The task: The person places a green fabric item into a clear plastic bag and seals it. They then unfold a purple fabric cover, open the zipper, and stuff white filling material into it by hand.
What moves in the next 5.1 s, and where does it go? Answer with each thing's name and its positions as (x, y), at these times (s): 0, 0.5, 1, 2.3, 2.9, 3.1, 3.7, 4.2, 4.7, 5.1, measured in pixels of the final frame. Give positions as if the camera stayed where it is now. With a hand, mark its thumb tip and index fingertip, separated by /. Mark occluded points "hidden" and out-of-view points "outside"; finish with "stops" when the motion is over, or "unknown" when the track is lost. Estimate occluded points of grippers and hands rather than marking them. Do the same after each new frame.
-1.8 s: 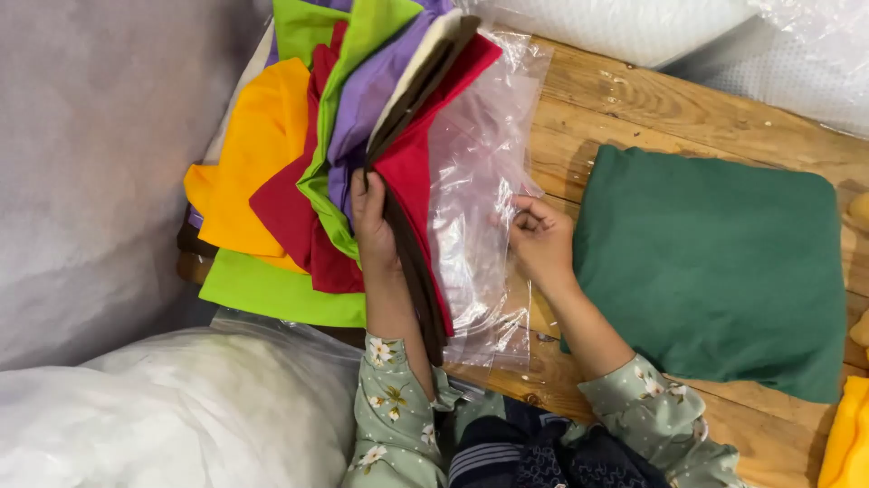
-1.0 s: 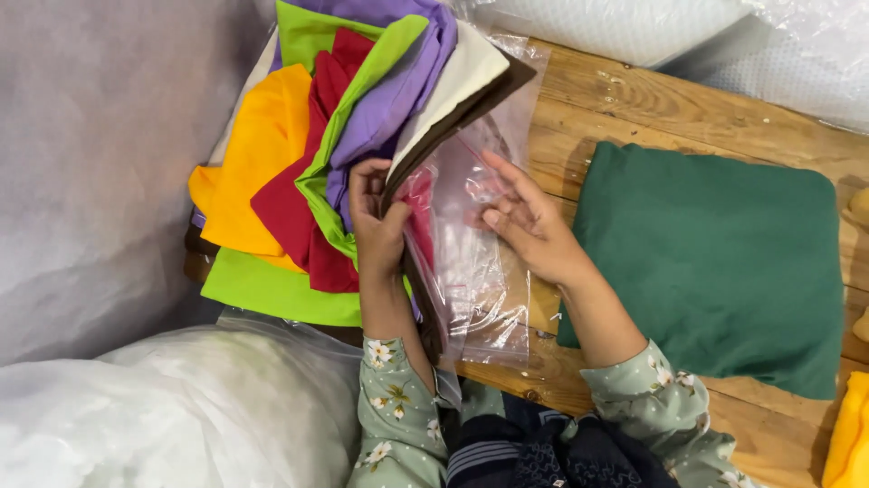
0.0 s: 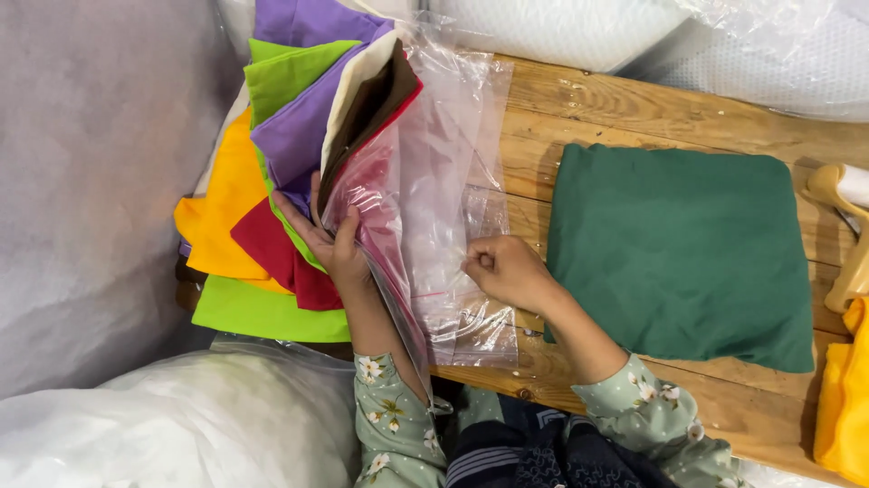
pile of colorful fabric covers: (312, 169) (309, 168) (305, 169) (332, 190) stops
clear plastic zip bag: (445, 237) (444, 241) (442, 242) (694, 218) (687, 207) (675, 208) (697, 229) (738, 200) (647, 132) (636, 120)
left hand: (356, 210)/(268, 199) (357, 207)/(272, 195) (354, 209)/(262, 195) (611, 317)/(629, 307) (651, 315)/(662, 308) (682, 327)/(664, 312) (666, 328)/(668, 351) (704, 231)/(701, 196) (617, 181)/(573, 155) (602, 196)/(565, 166)
right hand: (469, 267)/(474, 273) (451, 257)/(452, 227) (430, 252)/(412, 238) (755, 352)/(787, 240) (695, 342)/(785, 230) (681, 311)/(767, 227) (692, 305)/(768, 270) (745, 302)/(765, 276) (769, 252)/(831, 221) (643, 270)/(708, 209)

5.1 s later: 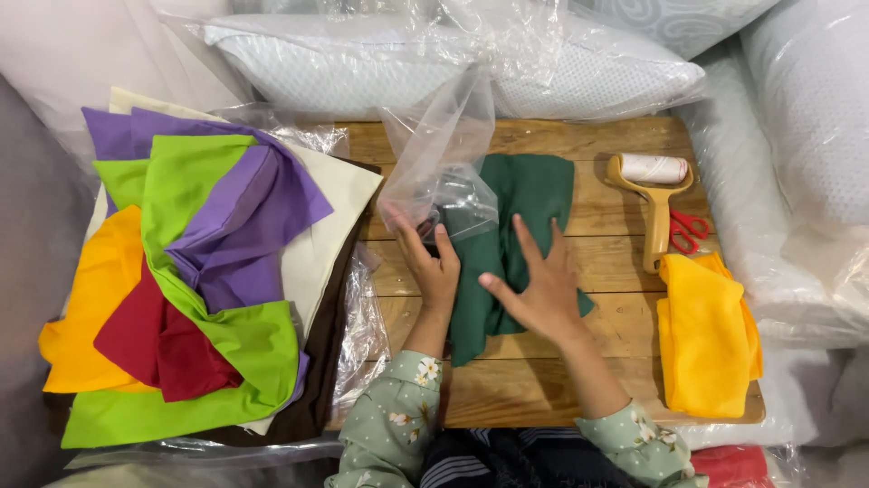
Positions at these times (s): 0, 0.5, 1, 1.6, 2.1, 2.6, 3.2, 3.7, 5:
clear plastic zip bag: (440, 160) (437, 168) (468, 169) (478, 181) (510, 181) (511, 220) (471, 225) (526, 231) (497, 241)
dark green folded fabric: (513, 251) (516, 261) (523, 278) (586, 377) (580, 287) (567, 323) (510, 294) (538, 302) (496, 235)
left hand: (438, 226)/(394, 209) (423, 221)/(395, 198) (453, 223)/(450, 197) (474, 232)/(495, 223) (522, 262)/(542, 251) (537, 336)/(579, 320) (505, 334)/(551, 320) (422, 323)/(452, 284) (538, 379)/(493, 330)
right hand: (480, 283)/(516, 219) (533, 301)/(544, 275) (493, 292)/(572, 204) (619, 363)/(562, 338) (593, 270)/(591, 233) (601, 309)/(579, 304) (505, 315)/(501, 280) (564, 316)/(558, 276) (474, 274)/(489, 248)

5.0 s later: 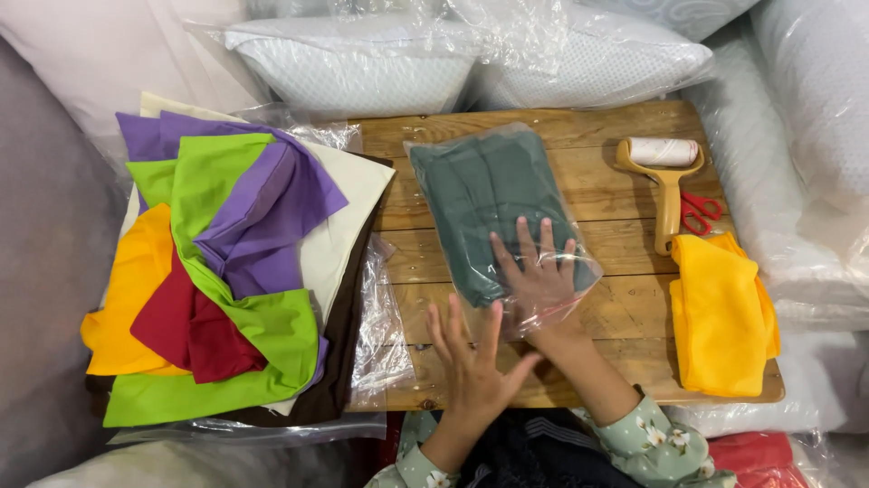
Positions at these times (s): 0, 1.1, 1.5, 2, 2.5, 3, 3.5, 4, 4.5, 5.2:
clear plastic zip bag: (500, 224) (516, 235) (516, 235) (498, 236) (499, 238) (507, 237) (573, 189) (509, 248) (509, 254) (506, 256)
dark green folded fabric: (498, 217) (515, 223) (515, 223) (498, 230) (499, 233) (506, 231) (572, 179) (506, 241) (506, 247) (503, 250)
left hand: (543, 356)/(496, 306) (494, 367)/(466, 324) (517, 211)/(503, 167) (512, 224)/(502, 177) (513, 224)/(499, 182) (517, 212)/(495, 176) (432, 193)/(434, 156) (408, 196)/(390, 150) (487, 210)/(481, 178) (484, 208)/(479, 186)
right hand: (479, 257)/(492, 231) (603, 344)/(620, 329) (631, 266)/(617, 223) (516, 221)/(517, 185) (514, 218)/(511, 190) (539, 220)/(566, 182) (581, 217)/(604, 175) (488, 287)/(485, 228) (491, 226)/(487, 193) (494, 227)/(487, 197)

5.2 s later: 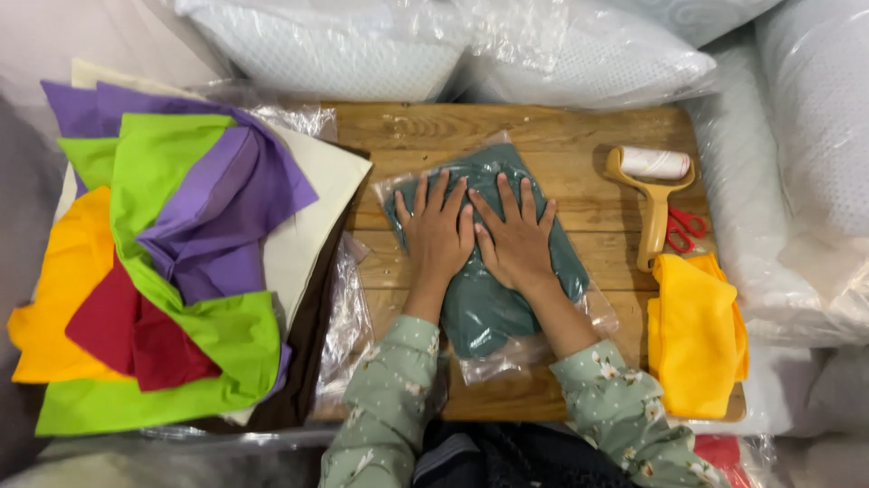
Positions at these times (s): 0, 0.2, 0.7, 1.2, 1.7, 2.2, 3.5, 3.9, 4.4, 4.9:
clear plastic zip bag: (489, 258) (489, 252) (483, 251) (487, 253) (489, 238) (517, 182) stops
dark green folded fabric: (486, 251) (486, 245) (480, 246) (487, 247) (490, 232) (514, 172) (519, 175) stops
left hand: (469, 207)/(464, 182) (497, 241)/(484, 216) (518, 324)/(494, 258) (464, 390)/(498, 360) (486, 350)/(494, 333) (510, 224)/(519, 208) (515, 225)/(520, 241) (518, 225)/(518, 239) (541, 245)/(533, 245) (525, 246)/(521, 238)
right hand: (478, 227)/(473, 194) (478, 231)/(472, 190) (497, 269)/(489, 232) (524, 394)/(531, 317) (523, 351)/(527, 298) (551, 236)/(539, 224) (541, 254)/(549, 243) (545, 249)/(543, 250) (548, 253)/(549, 255) (549, 248)/(550, 248)

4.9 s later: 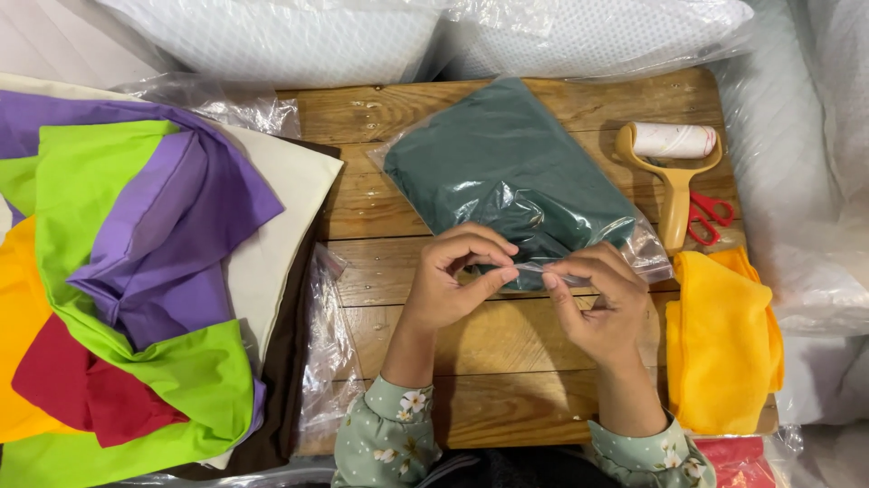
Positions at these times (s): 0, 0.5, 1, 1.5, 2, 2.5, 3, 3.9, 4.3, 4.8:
left hand: (517, 271)/(511, 262) (525, 269)/(521, 267) (531, 275)/(525, 272) (534, 277)/(531, 276) (535, 277)/(531, 272) (537, 275)/(534, 271) (514, 260)/(515, 259) (529, 265)/(531, 266) (530, 271)/(528, 267) (514, 256)/(512, 258)

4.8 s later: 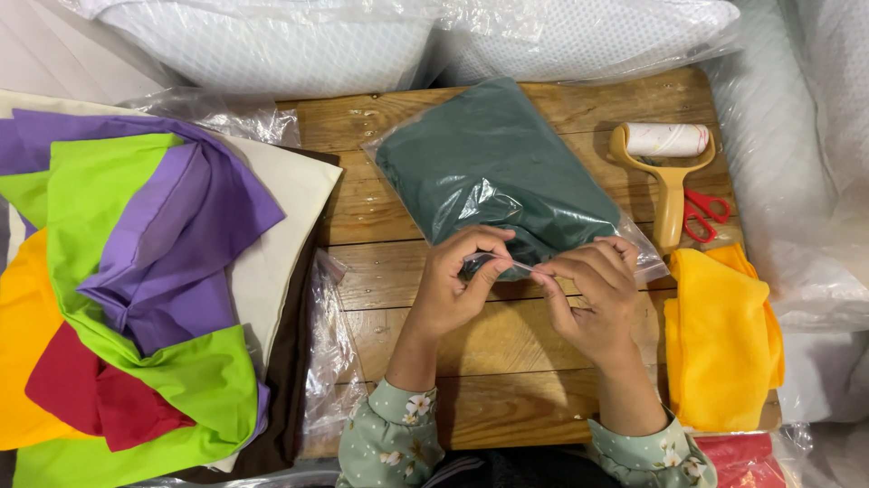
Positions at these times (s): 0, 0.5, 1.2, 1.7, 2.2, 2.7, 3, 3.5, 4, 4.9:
clear plastic zip bag: (500, 184) (500, 186) (489, 186) (475, 187) (464, 184) (456, 190) (452, 190) (454, 191) (450, 189) (478, 305)
dark green folded fabric: (497, 179) (497, 180) (486, 180) (473, 181) (464, 177) (456, 183) (452, 183) (455, 184) (450, 181) (479, 292)
left hand: (509, 257)/(507, 260) (526, 272)/(520, 274) (498, 256)/(496, 254) (474, 242)/(469, 241) (417, 223)/(407, 229) (520, 263)/(522, 257) (512, 263)/(509, 263) (534, 268)/(533, 271) (463, 281)/(462, 280) (487, 253)/(463, 199)
right hand: (535, 269)/(537, 273) (538, 275)/(536, 279) (538, 271)/(536, 277) (532, 274)/(532, 277) (538, 275)/(537, 277) (545, 266)/(550, 262) (551, 261)/(560, 258) (537, 277)/(550, 276) (561, 272)/(564, 269) (497, 256)/(507, 208)

